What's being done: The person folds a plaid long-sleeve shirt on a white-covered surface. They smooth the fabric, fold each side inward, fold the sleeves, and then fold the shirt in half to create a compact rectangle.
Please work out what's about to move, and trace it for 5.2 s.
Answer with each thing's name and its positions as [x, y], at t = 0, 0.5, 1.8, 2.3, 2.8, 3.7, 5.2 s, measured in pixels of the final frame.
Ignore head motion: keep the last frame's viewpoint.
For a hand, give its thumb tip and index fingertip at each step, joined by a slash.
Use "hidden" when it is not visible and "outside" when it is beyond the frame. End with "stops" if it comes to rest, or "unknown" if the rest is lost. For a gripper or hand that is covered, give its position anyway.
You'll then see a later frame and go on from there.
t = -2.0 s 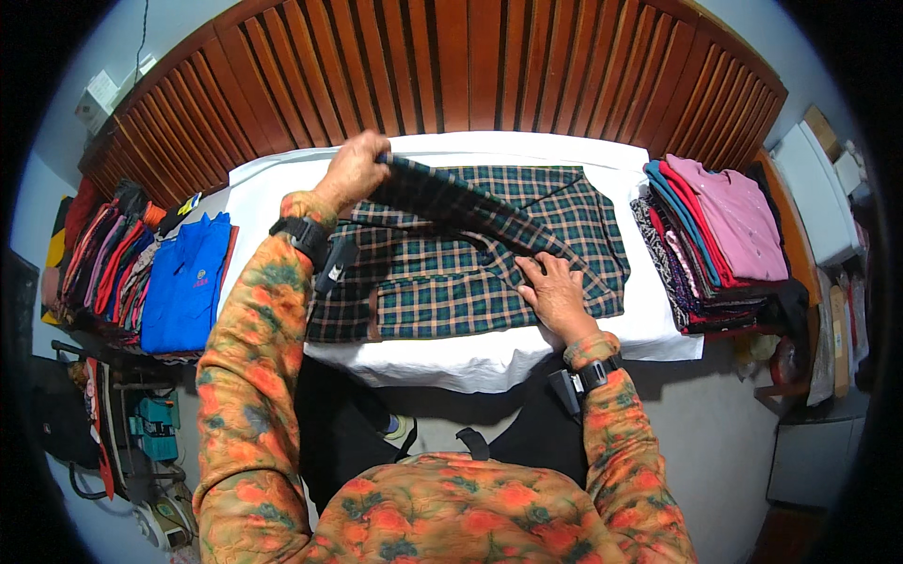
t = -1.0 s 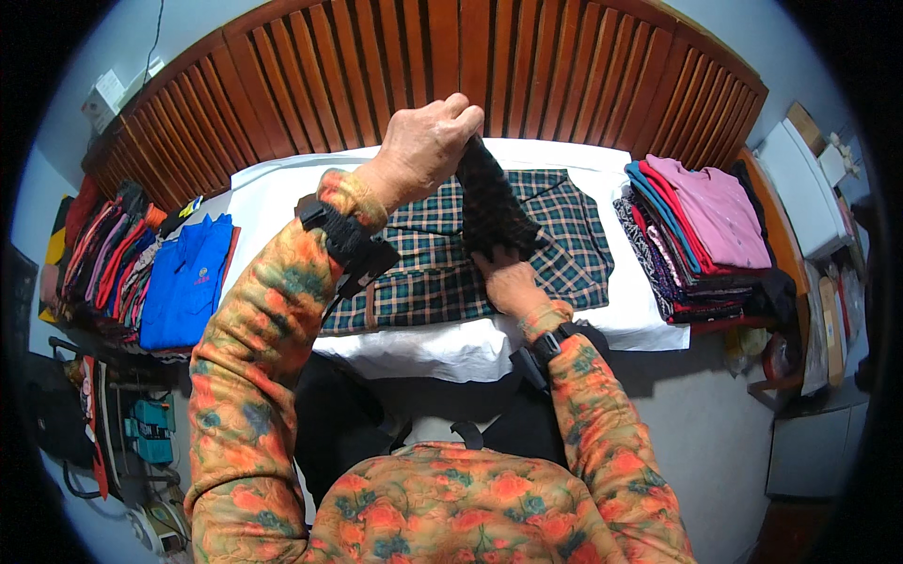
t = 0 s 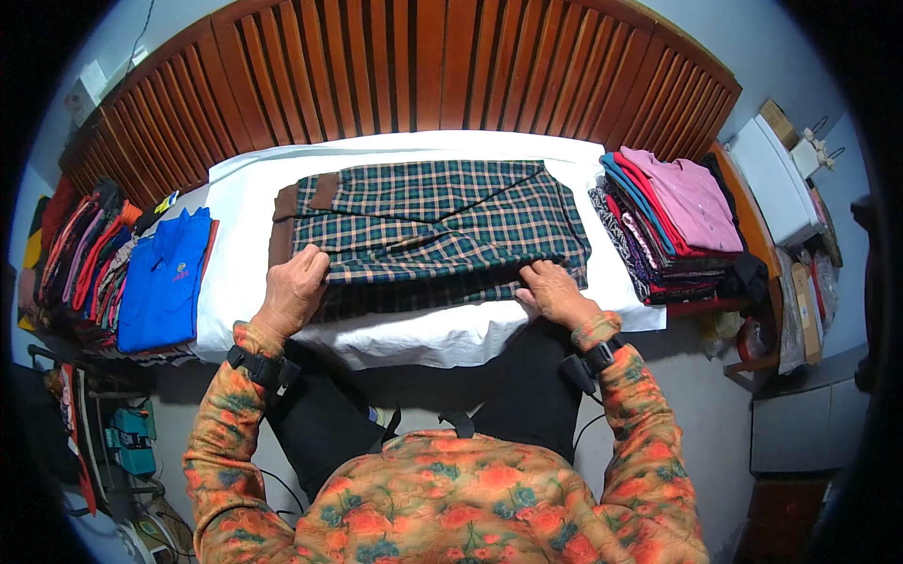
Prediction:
green plaid long-sleeve shirt: [435, 237] [429, 237] [417, 238] [417, 237] [419, 238] [409, 239] [432, 239]
left hand: [320, 278]/[323, 267] [315, 289]/[324, 274] [311, 306]/[311, 283] [297, 295]/[302, 286] [295, 300]/[303, 293] [306, 281]/[290, 277] [442, 219]/[433, 227]
right hand: [519, 293]/[524, 279] [558, 296]/[557, 278] [566, 274]/[560, 263] [566, 274]/[562, 266] [565, 284]/[562, 274] [515, 281]/[501, 267] [439, 304]/[434, 275]

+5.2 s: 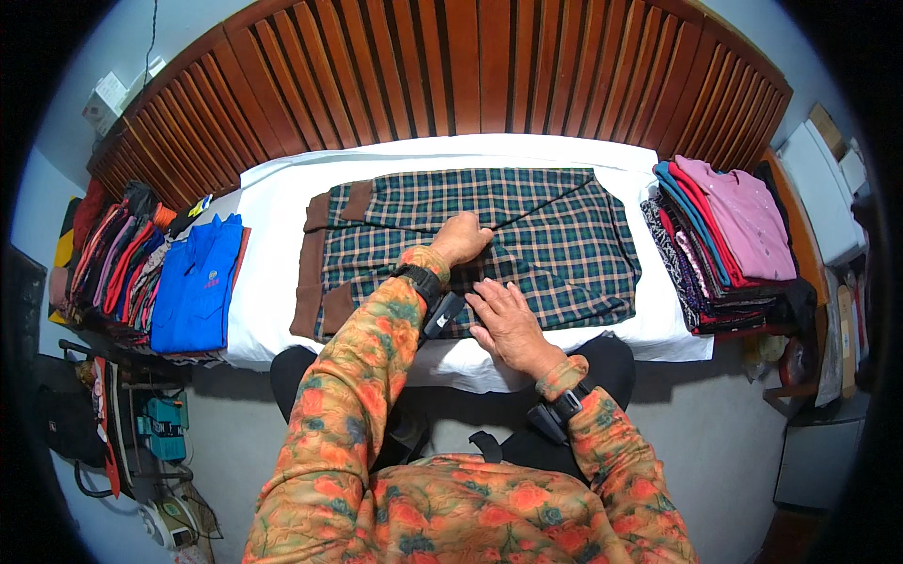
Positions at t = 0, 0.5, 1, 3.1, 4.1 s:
left hand: [484, 232]/[474, 239] [491, 256]/[489, 252] [488, 261]/[491, 244] [516, 306]/[510, 262] [540, 306]/[539, 298]
right hand: [476, 325]/[473, 295] [535, 281]/[538, 267] [537, 283]/[539, 273] [613, 299]/[617, 290] [612, 296]/[618, 291]

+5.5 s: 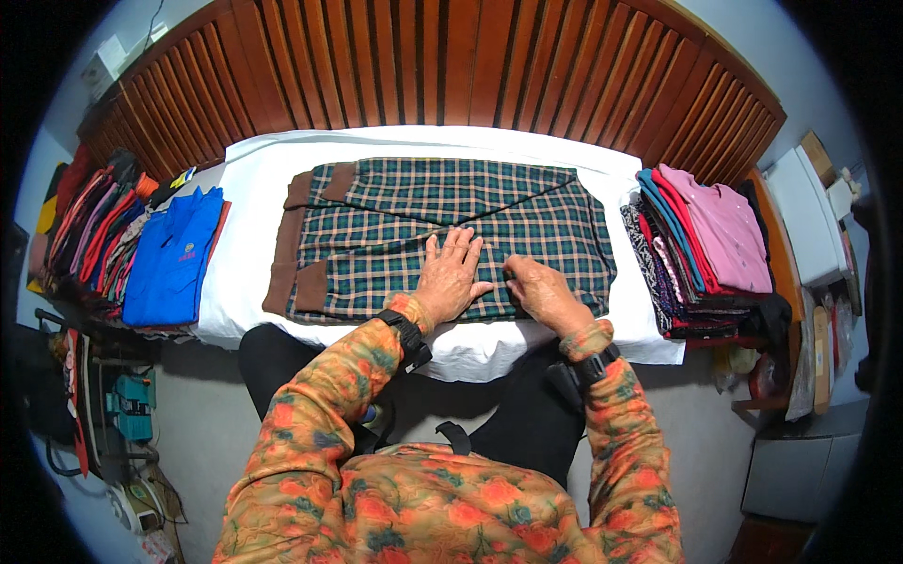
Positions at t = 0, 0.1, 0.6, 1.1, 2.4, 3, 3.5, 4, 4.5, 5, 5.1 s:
left hand: [490, 285]/[478, 239] [487, 286]/[475, 240] [480, 270]/[464, 227] [467, 262]/[464, 229] [470, 206]/[456, 177] [488, 204]/[484, 174] [455, 193]/[446, 163] [404, 196]/[389, 168] [380, 221]/[366, 194] [310, 270]/[283, 250] [312, 269]/[285, 252]
right hand: [513, 282]/[514, 272] [508, 279]/[506, 268] [514, 279]/[509, 267] [473, 251]/[466, 223] [446, 259]/[453, 229] [448, 262]/[455, 231] [448, 258]/[453, 230] [452, 255]/[453, 228] [453, 253]/[455, 227] [431, 239]/[413, 234] [417, 265]/[368, 242]

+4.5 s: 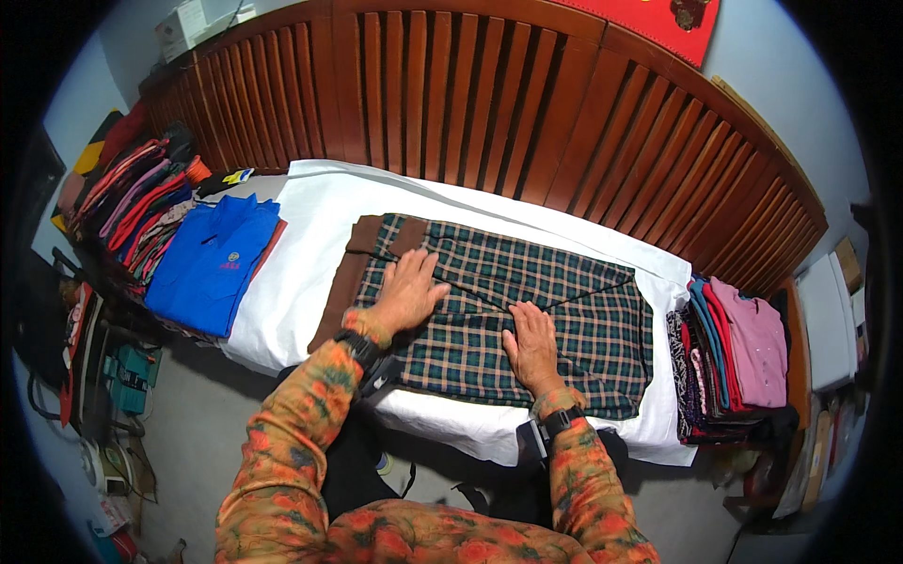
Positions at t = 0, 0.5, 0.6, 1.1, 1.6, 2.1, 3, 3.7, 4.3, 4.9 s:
left hand: [442, 287]/[432, 255] [360, 318]/[335, 289] [362, 317]/[337, 291] [357, 311]/[328, 296] [352, 306]/[324, 296] [349, 297]/[325, 277] [561, 513]/[587, 461] [508, 422]/[515, 378] [548, 416]/[561, 377] [575, 393]/[585, 372]
right hand: [507, 333]/[514, 309] [517, 344]/[496, 331] [538, 405]/[489, 367] outside outside outside/[318, 553] [466, 448]/[464, 432] [635, 385]/[656, 382] [641, 369]/[649, 355] [635, 363]/[638, 352]

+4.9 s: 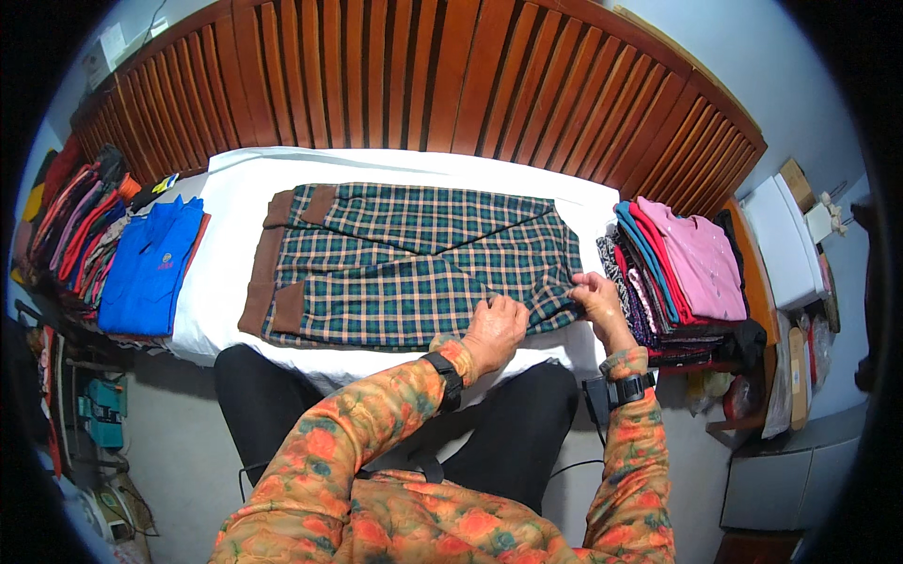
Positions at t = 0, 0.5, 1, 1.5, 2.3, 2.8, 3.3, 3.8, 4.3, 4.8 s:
green plaid long-sleeve shirt: [415, 265] [410, 265] [406, 268] [404, 269] [409, 273] [405, 278] [408, 269] [390, 250] [364, 264] [359, 267]
left hand: [511, 329]/[517, 307] [517, 334]/[516, 324] [520, 341]/[525, 322] [524, 338]/[532, 321] [510, 336]/[516, 317] [517, 335]/[521, 313] [530, 321]/[534, 310] [410, 272]/[407, 245] [315, 312]/[306, 288] [284, 298]/[289, 298]
right hand: [569, 291]/[571, 280] [525, 259]/[522, 244] [441, 227]/[435, 206] [444, 241]/[436, 218] [530, 207]/[534, 188] [537, 215]/[555, 208] [548, 198]/[560, 192] [489, 116]/[499, 122] [350, 141]/[366, 144] [330, 156]/[347, 152]

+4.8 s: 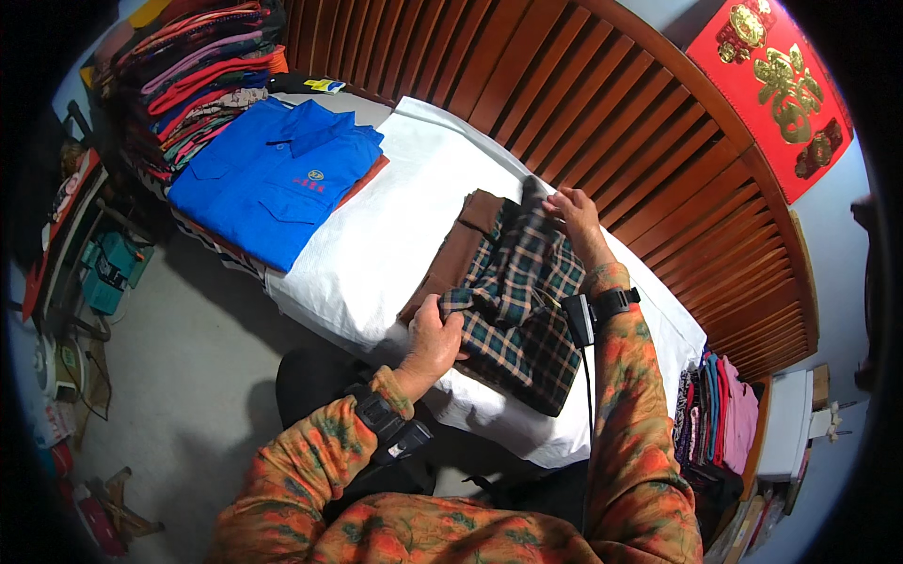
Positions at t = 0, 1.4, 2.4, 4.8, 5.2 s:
green plaid long-sleeve shirt: [505, 299] [513, 293] [512, 296] [518, 310] [521, 312]
left hand: [461, 309]/[457, 307] [462, 309]/[449, 311] [426, 315]/[408, 308] [520, 361]/[542, 331] [515, 376]/[538, 344]
right hand: [553, 193]/[557, 194] [497, 262]/[512, 244] [589, 264]/[593, 235] [580, 374]/[585, 379] [572, 369]/[574, 377]

